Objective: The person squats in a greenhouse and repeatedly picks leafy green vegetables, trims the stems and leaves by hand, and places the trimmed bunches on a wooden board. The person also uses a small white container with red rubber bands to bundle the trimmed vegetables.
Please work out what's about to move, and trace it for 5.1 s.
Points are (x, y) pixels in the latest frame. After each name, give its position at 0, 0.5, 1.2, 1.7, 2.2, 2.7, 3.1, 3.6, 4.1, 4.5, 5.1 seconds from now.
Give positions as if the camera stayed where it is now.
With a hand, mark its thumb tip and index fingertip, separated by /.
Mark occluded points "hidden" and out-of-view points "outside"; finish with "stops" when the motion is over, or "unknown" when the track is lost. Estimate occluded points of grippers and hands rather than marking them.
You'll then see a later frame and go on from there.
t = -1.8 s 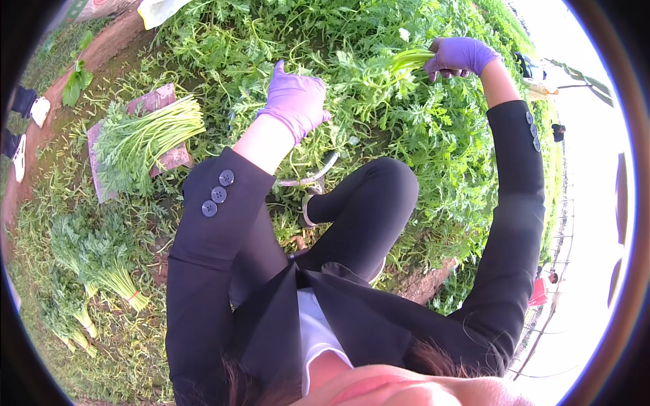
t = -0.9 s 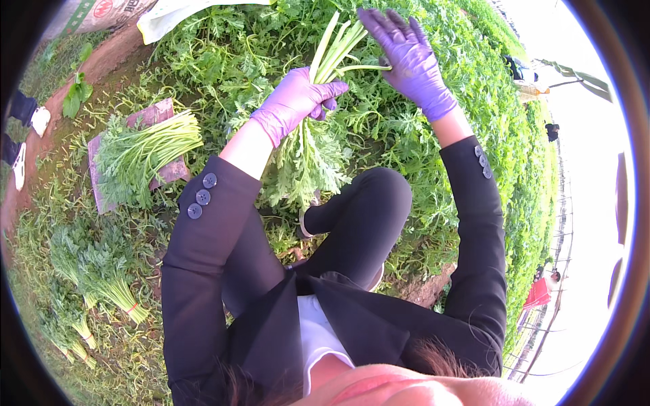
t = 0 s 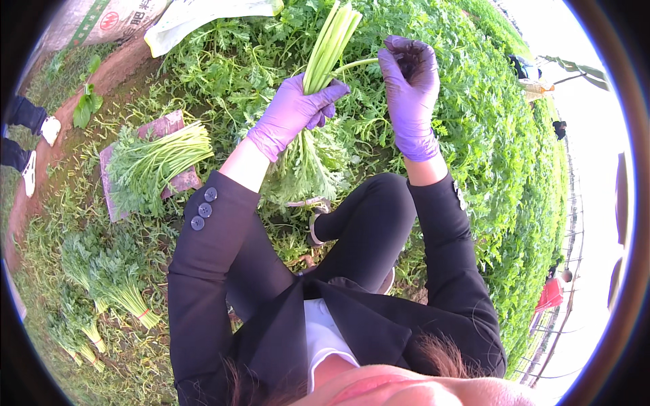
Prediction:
bunch of leafy greens: (310, 101) (314, 114) (317, 113) (300, 104) (301, 102) (283, 100) (280, 98) (278, 108) (280, 58) (260, 57) (265, 52)
left hand: (345, 87)/(341, 92) (347, 100)/(350, 106) (354, 112)/(352, 116) (338, 110)/(334, 95) (322, 106)/(323, 89) (301, 102)/(304, 87) (289, 101)/(299, 80) (299, 104)/(311, 101) (306, 84)/(319, 99) (301, 72)/(312, 56) (308, 73)/(320, 57)
right hand: (382, 53)/(395, 45) (339, 87)/(341, 77) (372, 66)/(374, 45) (422, 51)/(403, 39) (395, 63)/(399, 58) (376, 80)/(375, 71) (393, 76)/(396, 65) (339, 155)/(302, 170) (300, 125)/(295, 119) (308, 110)/(297, 110) (325, 108)/(320, 101)

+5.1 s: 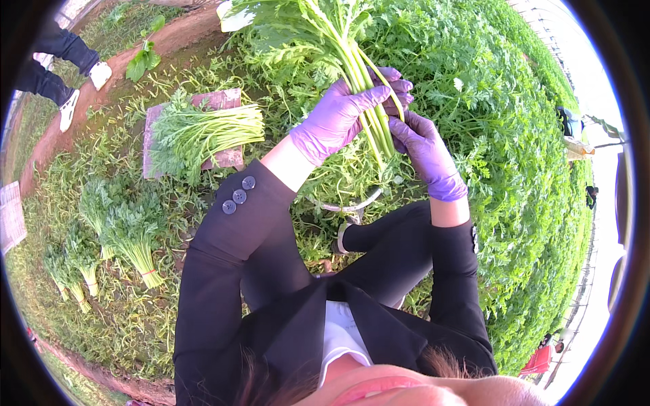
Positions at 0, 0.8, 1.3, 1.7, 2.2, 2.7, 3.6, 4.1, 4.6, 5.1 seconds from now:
bunch of leafy greens: (345, 56) (322, 36) (324, 24) (350, 32) (331, 43) (200, 82) (213, 120) hidden hidden hidden
left hand: (385, 88)/(397, 75) (364, 63)/(367, 59) (363, 73)/(361, 66) (381, 79)/(379, 73) (365, 63)/(372, 65) (198, 75)/(212, 65) (231, 116)/(231, 111) stops
right hand: (389, 124)/(384, 116) (379, 107)/(378, 87) (328, 30)/(337, 17) (402, 22)/(405, 20) (377, 99)/(365, 85) (276, 108)/(273, 99) (354, 63)/(351, 56) (326, 63)/(332, 61) (276, 61)/(278, 62) (315, 92)/(313, 91)

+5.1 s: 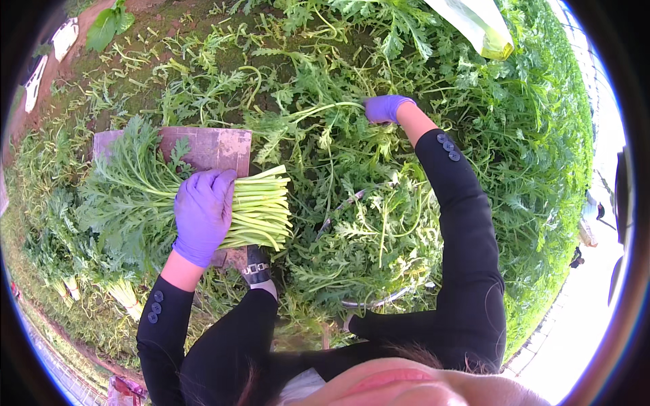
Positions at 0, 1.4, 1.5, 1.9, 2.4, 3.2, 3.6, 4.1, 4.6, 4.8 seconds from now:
single leafy stalk: (310, 112) (394, 351) (392, 342) (388, 340) (317, 329) hidden hidden hidden hidden hidden
left hand: (229, 188)/(229, 175) (394, 363)/(393, 330) (389, 366)/(388, 330) (368, 356)/(375, 335) (313, 342)/(322, 319) (154, 225)/(142, 182) (243, 188)/(247, 164) (241, 190)/(244, 169) (241, 188)/(245, 168) (235, 187)/(243, 171)
right hand: (369, 121)/(364, 112) (435, 356)/(436, 334) (425, 335)/(421, 314) (482, 319)/(466, 306) (401, 334)/(428, 326) (439, 169)/(442, 145) (291, 213)/(268, 201) (279, 198)/(269, 188) (268, 189)/(268, 178) (289, 194)/(288, 183)

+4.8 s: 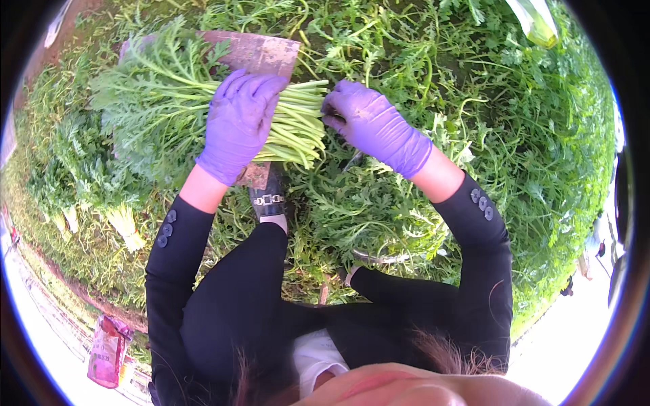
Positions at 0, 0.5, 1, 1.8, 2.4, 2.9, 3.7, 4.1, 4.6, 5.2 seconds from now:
loose leafy sprig: hidden hidden hidden hidden (369, 55) (343, 60) (412, 178) (410, 155) stops
left hand: (272, 96)/(284, 80) (268, 101)/(281, 84) (267, 102)/(282, 83) (269, 115)/(283, 85) (269, 105)/(285, 81) (265, 104)/(282, 84) (381, 243)/(425, 224) (356, 227)/(389, 203) (353, 232)/(388, 211) (360, 229)/(397, 207)
right hand: (326, 117)/(326, 106) (428, 77)/(429, 38) (416, 54)/(420, 58) (346, 31)/(328, 19) (416, 80)/(392, 54) (368, 82)/(353, 62) (404, 237)/(426, 199) (482, 153)/(475, 154) (493, 123)/(501, 133) (453, 185)/(448, 184)

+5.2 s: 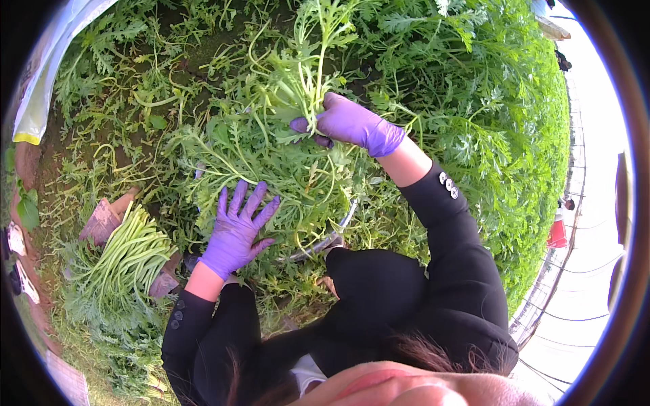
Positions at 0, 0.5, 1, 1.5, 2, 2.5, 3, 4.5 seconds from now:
handful of leafy scraps: (310, 76) (290, 147) hidden hidden hidden hidden hidden hidden
left hand: (272, 242)/(277, 199) (245, 345)/(253, 318) (242, 345)/(234, 308) (223, 341)/(224, 307) (214, 328)/(217, 295) (209, 328)/(211, 296) (207, 328)/(206, 296) (188, 298)/(181, 272)
right hand: (294, 129)/(300, 129) (316, 182)/(307, 145) (385, 150)/(381, 130) (408, 131)/(406, 130) (406, 101)/(414, 108) (431, 128)/(437, 130) (454, 138)/(451, 138) (428, 96)/(435, 97)

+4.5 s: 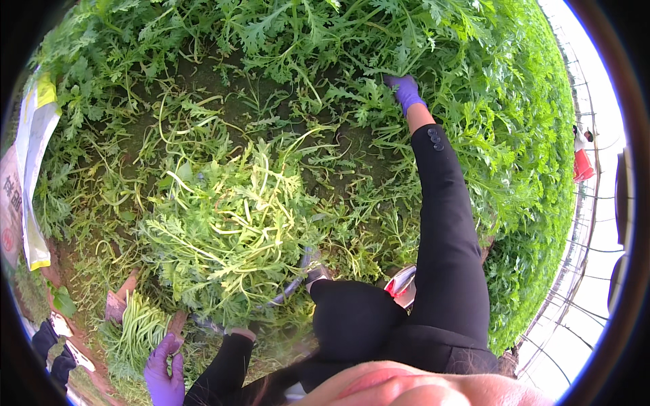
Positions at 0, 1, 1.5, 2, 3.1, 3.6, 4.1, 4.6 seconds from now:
bunch of leafy greens: (406, 51) (326, 28) (346, 128) outside (130, 355) (159, 348) (206, 376) (188, 339)
left hand: (178, 357)/(169, 339) (165, 340)/(157, 322) (169, 355)/(113, 352) unknown
right hand: (379, 78)/(390, 74) (356, 53)/(365, 54) (327, 204)/(312, 173) (324, 383)/(290, 356) (164, 249)/(128, 213) (206, 356)/(166, 271) (142, 383)/(111, 353) (390, 235)/(383, 211)

